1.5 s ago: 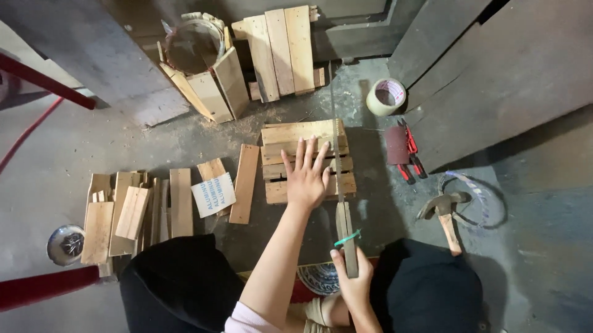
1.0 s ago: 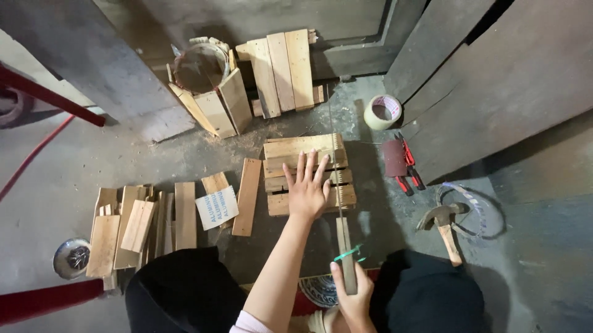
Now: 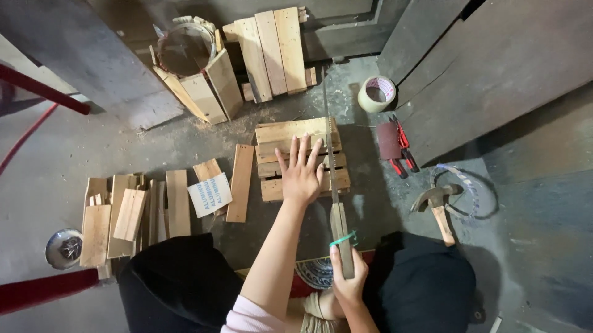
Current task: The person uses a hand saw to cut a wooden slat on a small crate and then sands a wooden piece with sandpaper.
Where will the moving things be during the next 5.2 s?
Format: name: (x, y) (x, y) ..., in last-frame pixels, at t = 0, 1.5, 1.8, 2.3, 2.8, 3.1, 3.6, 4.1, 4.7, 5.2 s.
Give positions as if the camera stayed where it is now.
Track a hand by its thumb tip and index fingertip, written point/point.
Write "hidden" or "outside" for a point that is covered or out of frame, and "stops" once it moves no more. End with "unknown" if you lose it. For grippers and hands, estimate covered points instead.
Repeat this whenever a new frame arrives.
hand saw with green cord on handle: (334, 180) (335, 181) (334, 182) (335, 182) (335, 181) (337, 182) (357, 183) (369, 165) (353, 161) (355, 153)
maroon sandpaper sheet with white printed back: (209, 194) (209, 194) (209, 194) (209, 194) (209, 194) (209, 194) (209, 194) (209, 194) (233, 187) (219, 190)
left hand: (321, 166)/(318, 139) (322, 167)/(319, 140) (322, 167)/(319, 140) (322, 165)/(319, 139) (323, 166)/(320, 139) (323, 166)/(320, 140) (324, 166)/(320, 139) (237, 180)/(239, 176) (228, 194)/(227, 197) (239, 196)/(233, 197)
right hand: (334, 251)/(334, 252) (336, 250)/(336, 250) (334, 249)/(336, 250) (333, 248)/(335, 257) (334, 249)/(334, 255) (337, 251)/(338, 252) (365, 255)/(364, 255) (383, 221)/(392, 233) (368, 218)/(380, 220) (356, 235)/(369, 221)

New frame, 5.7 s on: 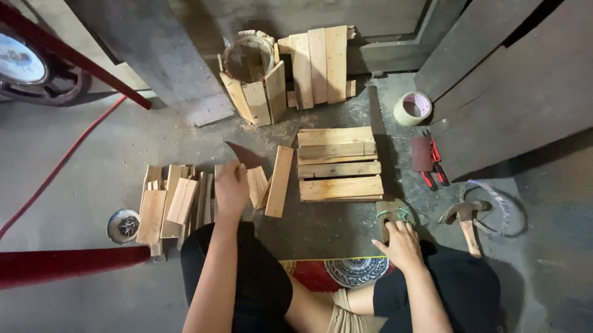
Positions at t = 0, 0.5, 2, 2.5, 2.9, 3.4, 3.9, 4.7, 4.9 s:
maroon sandpaper sheet with white printed back: (244, 155) (370, 219) (367, 224) (369, 232) (373, 232) (388, 224) (378, 217) (382, 207) (376, 210)
light wooden slat: (279, 181) (279, 181) (281, 176) (287, 182) (352, 236) (358, 248) stops
left hand: (239, 166)/(243, 170) (360, 233)/(362, 236) (272, 185)/(268, 189) (294, 205)/(286, 191) (345, 255)/(347, 245) (343, 258)/(349, 240) (347, 259)/(352, 243) (352, 266)/(356, 246) (350, 264)/(354, 242)
right hand: (376, 242)/(387, 229) (372, 262)/(362, 236) (373, 226)/(371, 218) (368, 238)/(374, 223) (379, 243)/(371, 223) (385, 230)/(383, 206) (371, 228)/(379, 209) (377, 219)/(390, 204) (367, 222)/(383, 205)

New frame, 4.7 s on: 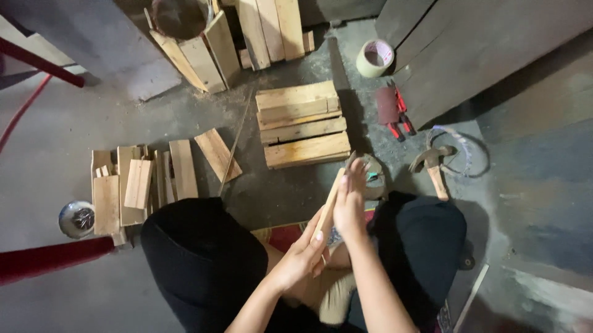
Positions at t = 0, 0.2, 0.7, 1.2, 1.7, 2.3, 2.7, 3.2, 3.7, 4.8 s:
maroon sandpaper sheet with white printed back: (349, 166) (343, 171) (345, 174) (343, 170) (344, 178) (343, 194) (330, 180) (323, 184) (353, 180) (355, 172)
light wooden slat: (327, 210) (324, 209) (324, 210) (323, 214) (319, 210) (328, 206) (336, 210) (332, 227) (328, 219) (333, 221)
left hand: (320, 231)/(325, 209) (318, 229)/(323, 206) (317, 232)/(320, 208) (316, 238)/(319, 214) (309, 228)/(315, 206) (323, 241)/(319, 209) (331, 250)/(306, 212) (307, 229)/(346, 250) (312, 232)/(332, 248) (316, 233)/(323, 256)
right hand: (345, 180)/(357, 162) (335, 184)/(349, 165) (339, 173)/(353, 152) (339, 174)/(339, 150) (343, 186)/(340, 162) (358, 186)/(344, 167) (357, 185)/(341, 173) (353, 191)/(334, 176) (346, 189)/(355, 158) (356, 183)/(347, 159)

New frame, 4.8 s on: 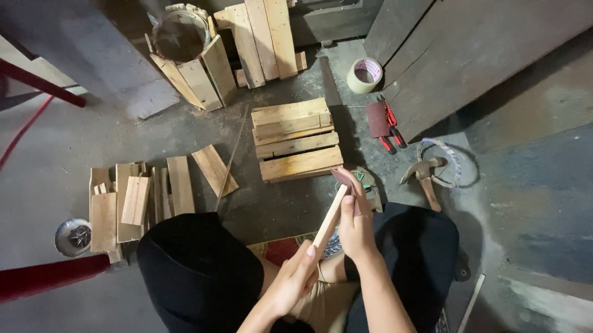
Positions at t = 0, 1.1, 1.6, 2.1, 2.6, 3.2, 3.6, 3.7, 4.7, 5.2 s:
maroon sandpaper sheet with white printed back: (346, 183) (348, 190) (351, 191) (352, 193) (355, 192) (360, 195) (361, 196) (358, 196) (349, 202) (357, 203)
left hand: (310, 244)/(318, 267) (313, 257)/(316, 269) (318, 261)/(320, 264) (320, 262)/(323, 269) (320, 259)/(324, 262) (316, 260)/(321, 260) (318, 261)/(324, 259) (319, 261)/(324, 259) (321, 260)/(321, 257) (326, 259)/(323, 256)
right hand: (347, 194)/(338, 171) (347, 198)/(330, 182) (346, 204)/(338, 177) (344, 204)/(339, 178) (350, 203)/(343, 176) (359, 198)/(347, 171) (351, 210)/(346, 176) (353, 211)/(350, 174) (354, 208)/(347, 180) (357, 208)/(355, 179)

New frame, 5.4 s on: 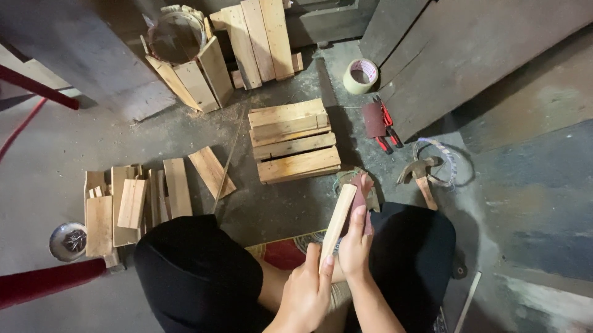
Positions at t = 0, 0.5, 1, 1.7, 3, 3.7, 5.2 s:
maroon sandpaper sheet with white printed back: (358, 203) (363, 204) (363, 200) (377, 197) (355, 206) (355, 206) (342, 200)
light wooden slat: (335, 228) (338, 225) (338, 225) (334, 228) (332, 226) (331, 223) (316, 235)
left hand: (328, 260)/(325, 260) (331, 259)/(326, 255) (334, 261)/(325, 255) (320, 259)/(320, 255) (327, 259)/(327, 256) (327, 258)/(325, 254) (308, 268)/(313, 264)
right hand: (359, 209)/(355, 181) (364, 210)/(361, 181) (366, 208)/(355, 177) (392, 206)/(379, 191) (352, 214)/(348, 189) (350, 215)/(346, 189) (345, 211)/(335, 191)

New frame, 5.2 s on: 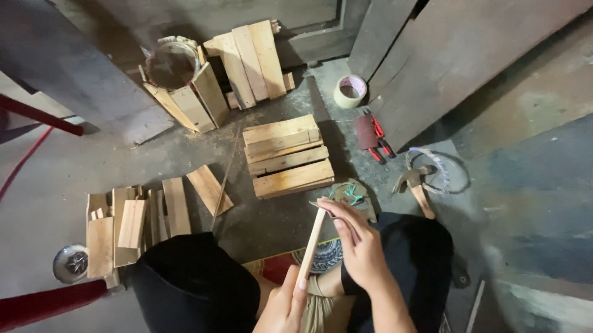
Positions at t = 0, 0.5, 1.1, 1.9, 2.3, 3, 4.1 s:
maroon sandpaper sheet with white printed back: (332, 212) (352, 218) (354, 204) (348, 185) (357, 194) (349, 196) (303, 205)
light wooden slat: (311, 248) (308, 235) (296, 227) (247, 179) (253, 177) (274, 181) (319, 209)
left hand: (304, 281)/(310, 278) (299, 266)/(306, 267) (284, 252)/(289, 249) (245, 185)/(252, 193) (253, 190)/(256, 194) (276, 202)/(271, 205) (325, 232)/(304, 229)
right hand: (336, 223)/(324, 203) (360, 227)/(352, 217) (369, 207)/(367, 191) (364, 175)/(358, 178) (377, 186)/(372, 185) (371, 194)/(356, 189) (327, 207)/(317, 205)

